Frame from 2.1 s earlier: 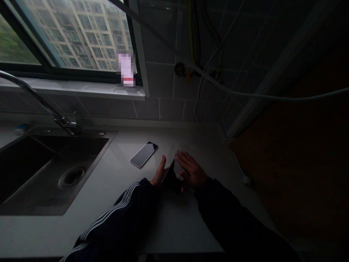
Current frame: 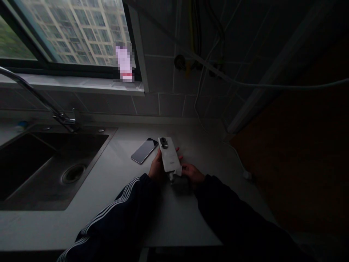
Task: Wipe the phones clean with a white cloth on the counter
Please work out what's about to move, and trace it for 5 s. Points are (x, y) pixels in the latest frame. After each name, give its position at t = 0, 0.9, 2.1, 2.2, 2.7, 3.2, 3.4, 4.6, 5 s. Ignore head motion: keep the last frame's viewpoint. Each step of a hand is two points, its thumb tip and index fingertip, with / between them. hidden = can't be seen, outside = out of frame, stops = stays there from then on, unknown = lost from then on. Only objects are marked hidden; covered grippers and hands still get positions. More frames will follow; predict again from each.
white-backed smartphone: (169, 154) hidden (176, 167) (176, 168) (173, 161) (174, 161) (174, 164) (177, 170) (176, 164)
white cloth: (179, 179) (173, 168) (182, 155) (184, 152) (174, 165) (178, 158) (181, 154) (186, 152) (176, 166)
right hand: (175, 171)/(172, 167) (177, 174)/(171, 161) (180, 166)/(183, 148) (183, 162)/(187, 145) (175, 180)/(172, 162) (181, 166)/(178, 152) (182, 163)/(181, 149) (184, 160)/(186, 145) (174, 179)/(171, 161)

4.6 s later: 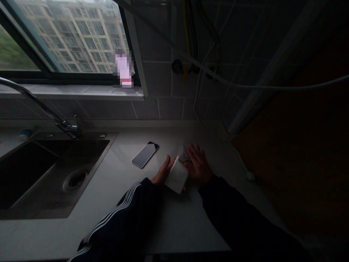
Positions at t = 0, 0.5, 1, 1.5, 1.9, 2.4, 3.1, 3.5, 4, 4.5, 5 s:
white-backed smartphone: (178, 173) (177, 167) (178, 173) (176, 165) (177, 167) (176, 168) (176, 163) (175, 167) stops
white cloth: (187, 154) (178, 169) (185, 158) (173, 175) (172, 179) (183, 159) (175, 172) (186, 159) (172, 175) (177, 175) (181, 168)
left hand: (170, 155)/(184, 155) (167, 153)/(181, 153) (170, 155)/(184, 157) (161, 153)/(181, 154) (163, 154)/(182, 157) (167, 154)/(180, 153) (164, 153)/(181, 154) stops
right hand: (186, 163)/(187, 148) (176, 183)/(172, 164) (183, 167)/(184, 150) (170, 206)/(163, 182) (171, 195)/(166, 173) (184, 165)/(183, 152) (174, 193)/(166, 181) (184, 165)/(183, 153) (172, 204)/(163, 183) (177, 186)/(171, 173) (179, 178)/(173, 168)

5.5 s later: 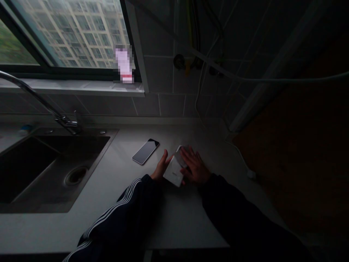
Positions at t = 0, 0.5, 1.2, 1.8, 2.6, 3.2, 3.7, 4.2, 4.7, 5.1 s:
white cloth: (183, 158) (183, 158) (178, 164) (177, 167) (179, 163) (183, 158) (181, 160) (186, 155) (181, 161) (180, 162)
right hand: (179, 172)/(178, 153) (179, 171)/(179, 153) (175, 184)/(172, 161) (176, 184)/(171, 165) (179, 175)/(175, 159) (182, 167)/(181, 151) (181, 170)/(178, 156) (183, 164)/(183, 149) (177, 176)/(176, 157) (177, 175)/(176, 155)

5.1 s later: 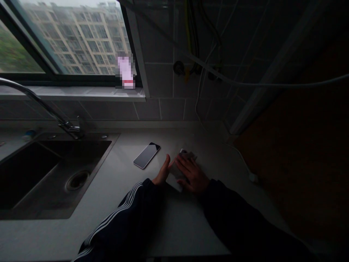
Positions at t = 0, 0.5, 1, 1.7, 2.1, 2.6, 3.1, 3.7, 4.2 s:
white-backed smartphone: (179, 171) (178, 172) (179, 172) (180, 175) (180, 176) (179, 174) (178, 174) (174, 165) (177, 165)
white cloth: (181, 165) (184, 161) (184, 159) (188, 157) (188, 158) (189, 155) (188, 155) (183, 159) (175, 174)
right hand: (178, 179)/(177, 159) (183, 171)/(180, 158) (182, 172)/(181, 156) (185, 167)/(185, 151) (184, 169)/(184, 152) (186, 165)/(187, 151) (187, 163)/(188, 151) (183, 172)/(178, 160) (175, 199)/(167, 183)

